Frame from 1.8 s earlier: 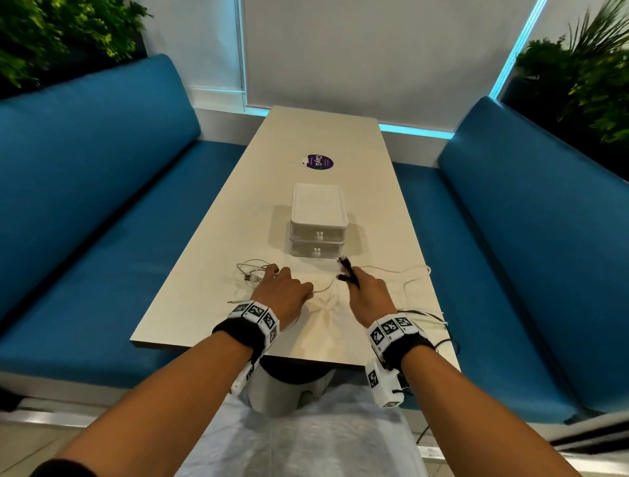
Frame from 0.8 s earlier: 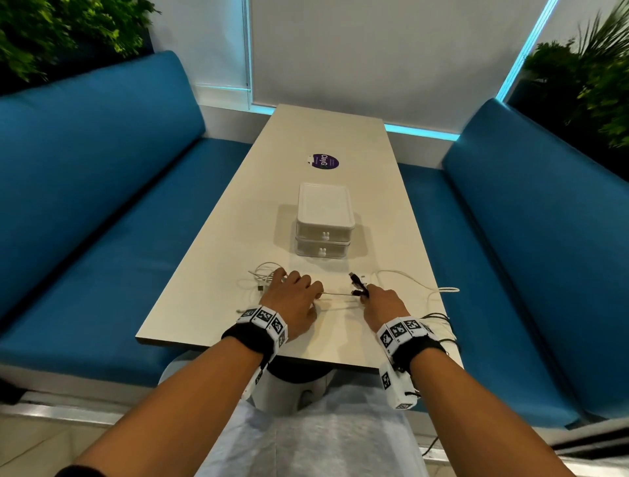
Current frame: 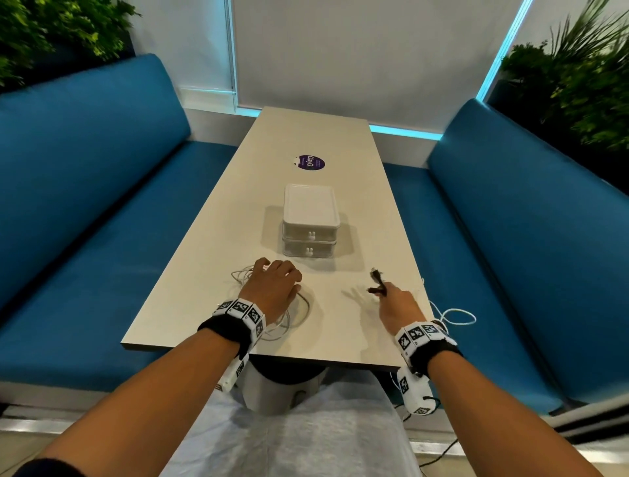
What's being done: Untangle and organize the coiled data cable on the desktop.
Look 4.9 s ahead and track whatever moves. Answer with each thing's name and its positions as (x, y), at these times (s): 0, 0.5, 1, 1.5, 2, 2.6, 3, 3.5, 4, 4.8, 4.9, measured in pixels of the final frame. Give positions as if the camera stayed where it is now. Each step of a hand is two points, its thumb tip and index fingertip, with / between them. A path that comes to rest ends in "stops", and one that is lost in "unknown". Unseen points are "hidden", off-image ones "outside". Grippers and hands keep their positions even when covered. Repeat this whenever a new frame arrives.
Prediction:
bunch of black and white cables: (379, 285) (393, 289) (330, 275) (319, 281) (317, 283) (316, 283) (317, 281) (333, 270) (342, 269) (386, 264) (384, 265)
tangled white data cables: (275, 298) (274, 304) (262, 298) (262, 300) (263, 298) (264, 299) (266, 297) (263, 282) (272, 280) (263, 294) (267, 292)
left hand: (296, 284)/(298, 278) (280, 269)/(276, 264) (221, 273)/(233, 254) (214, 290)/(232, 278) (235, 306)/(233, 285) (218, 295)/(224, 297) (231, 271)/(233, 271) (300, 255)/(313, 240) (314, 278)/(315, 270) (291, 289)/(294, 292) (305, 293)/(301, 296)
right hand: (387, 295)/(381, 290) (404, 304)/(401, 305) (332, 284)/(321, 291) (320, 289)/(311, 299) (318, 291)/(310, 300) (318, 291)/(310, 300) (319, 289)/(311, 297) (332, 278)/(322, 281) (327, 274)/(324, 274) (381, 273)/(373, 272) (384, 274)/(376, 276)

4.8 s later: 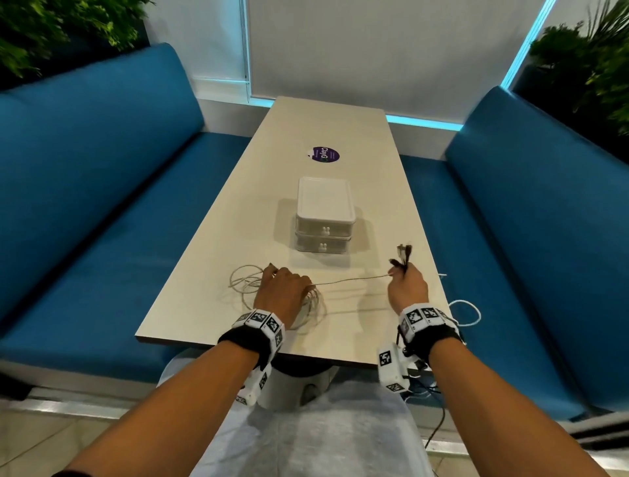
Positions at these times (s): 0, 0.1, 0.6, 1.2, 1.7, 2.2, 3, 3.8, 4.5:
bunch of black and white cables: (403, 262) (400, 263) (391, 256) (341, 256) (393, 279) (402, 261) (334, 274) (382, 262) (356, 286)
tangled white data cables: (275, 290) (279, 287) (281, 290) (285, 291) (277, 294) (285, 290) (275, 289) (288, 290) (288, 295)
left hand: (304, 286)/(307, 289) (318, 290)/(315, 293) (326, 296)/(318, 303) (329, 299)/(318, 303) (306, 291)/(301, 292) (319, 339)/(306, 300) (307, 285)/(308, 286) (328, 291)/(314, 302) (321, 292)/(313, 297)
right hand: (397, 271)/(389, 270) (401, 272)/(392, 274) (389, 266)/(382, 265) (337, 267)/(332, 273) (399, 288)/(402, 288) (403, 271)/(401, 277) (322, 283)/(327, 294) (387, 271)/(391, 275) (366, 289)/(362, 287)

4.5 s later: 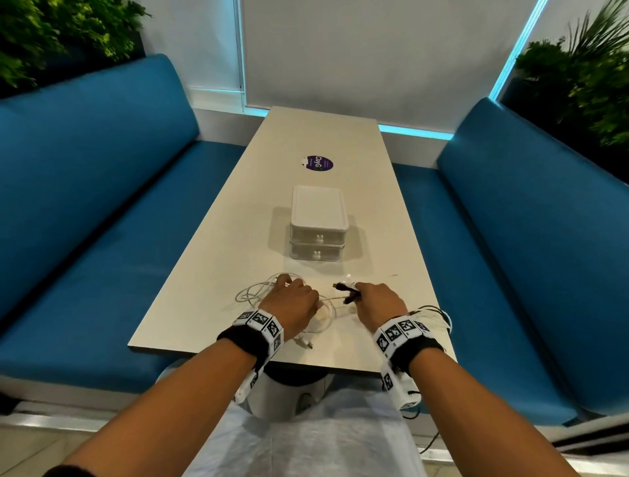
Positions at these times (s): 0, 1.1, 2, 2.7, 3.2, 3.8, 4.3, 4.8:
bunch of black and white cables: (350, 293) (358, 287) (398, 276) (359, 303) (350, 284) (338, 299) (343, 296) (350, 286)
tangled white data cables: (282, 303) (289, 294) (269, 290) (269, 290) (279, 295) (270, 294) (263, 293) (265, 291)
left hand: (315, 300)/(308, 305) (320, 293)/(313, 297) (328, 295)/(317, 242) (355, 285)/(373, 250) (297, 271)/(304, 261) (285, 305)/(311, 298) (296, 305)/(316, 299) (314, 301)/(312, 302)
right hand: (360, 296)/(355, 295) (365, 292)/(360, 293) (405, 287)/(393, 275) (351, 309)/(353, 308) (353, 291)/(343, 293) (340, 309)/(336, 312) (345, 303)/(337, 311) (352, 293)/(342, 301)

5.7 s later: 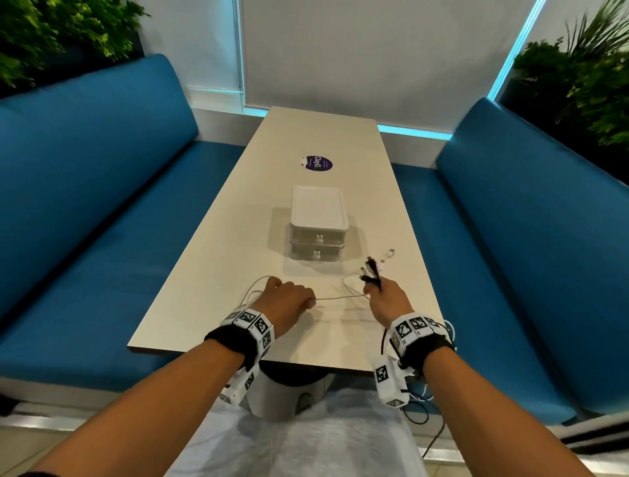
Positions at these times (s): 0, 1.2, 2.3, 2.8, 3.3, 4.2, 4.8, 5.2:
bunch of black and white cables: (372, 276) (383, 282) (370, 282) (338, 281) (366, 285) (375, 290) (345, 278) (355, 290)
tangled white data cables: (265, 297) (273, 293) (277, 285) (299, 287) (278, 289) (287, 296) (305, 299) (303, 293)
left hand: (307, 296)/(309, 305) (312, 293)/(305, 293) (300, 284)/(308, 287) (318, 297)/(326, 301) (299, 290)/(309, 289) (300, 297)/(299, 296) (325, 300)/(319, 303) (305, 298)/(310, 303)
right hand: (370, 284)/(362, 290) (388, 292)/(390, 289) (380, 289)/(381, 287) (341, 292)/(337, 297) (377, 292)/(374, 287) (381, 296)/(381, 295) (349, 291)/(341, 287) (367, 295)/(363, 292)

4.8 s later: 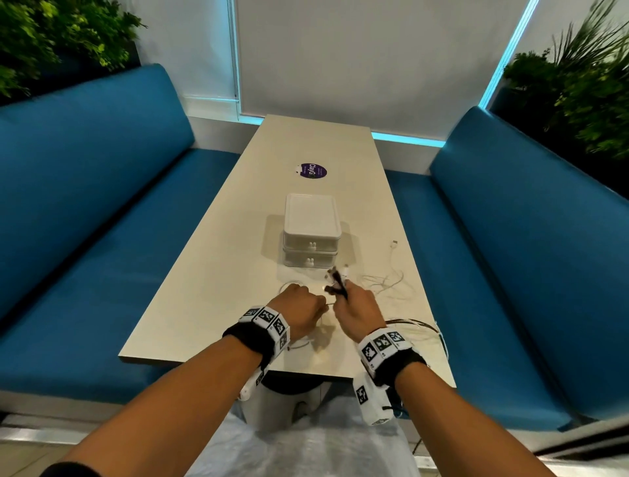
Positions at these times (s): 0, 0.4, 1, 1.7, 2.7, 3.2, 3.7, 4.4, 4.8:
bunch of black and white cables: (338, 285) (348, 297) (367, 274) (368, 292) (375, 294) (379, 291) (343, 305) (337, 306) (337, 304)
tangled white data cables: (298, 307) (296, 301) (304, 314) (287, 307) (292, 310) (284, 310) (291, 302) (306, 310) (282, 308)
left hand: (318, 308)/(312, 311) (299, 305)/(303, 311) (306, 305)/(300, 305) (288, 301)/(292, 303) (302, 287)/(295, 297) (247, 292)/(263, 285) (283, 288)/(287, 285) (323, 297)/(337, 289) (275, 296)/(297, 280)
right hand: (342, 298)/(334, 294) (360, 302)/(356, 299) (371, 287)/(372, 281) (378, 300)/(374, 292) (386, 302)/(387, 295) (397, 299)/(394, 298) (363, 306)/(356, 292) (345, 312)/(341, 297) (344, 313)/(339, 310)

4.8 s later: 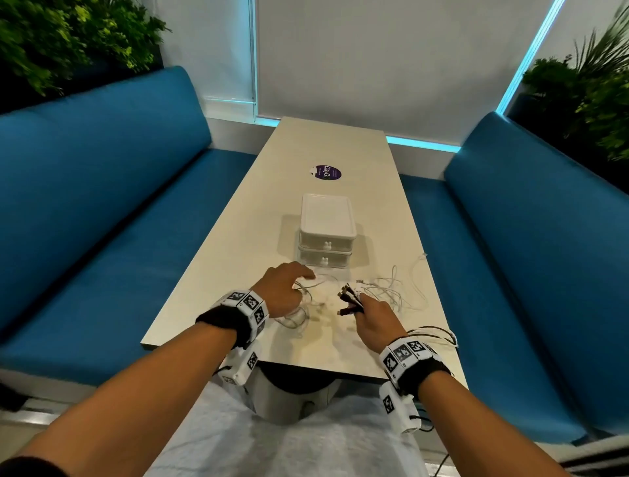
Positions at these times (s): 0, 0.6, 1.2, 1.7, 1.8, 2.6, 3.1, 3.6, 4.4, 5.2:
bunch of black and white cables: (351, 303) (344, 306) (350, 298) (353, 296) (353, 293) (363, 280) (355, 276) (346, 292) (340, 291) (349, 285)
tangled white data cables: (297, 305) (294, 302) (296, 289) (303, 278) (308, 277) (301, 293) (297, 288) (287, 285) (296, 290) (296, 312)
left hand: (291, 293)/(313, 278) (282, 279)/(289, 274) (295, 274)/(295, 259) (294, 261)/(300, 275) (306, 261)/(307, 280) (340, 307)/(347, 309) (336, 314)/(326, 315) (321, 295)/(312, 295) (329, 300)/(324, 306) (319, 292)/(311, 296)
right hand: (358, 312)/(353, 309) (350, 316)/(342, 314) (354, 307)/(347, 304) (356, 305)/(346, 299) (358, 305)/(346, 294) (356, 286)/(349, 295) (355, 287)/(342, 279) (354, 300)/(351, 293) (339, 300)/(336, 302) (352, 300)/(348, 290)

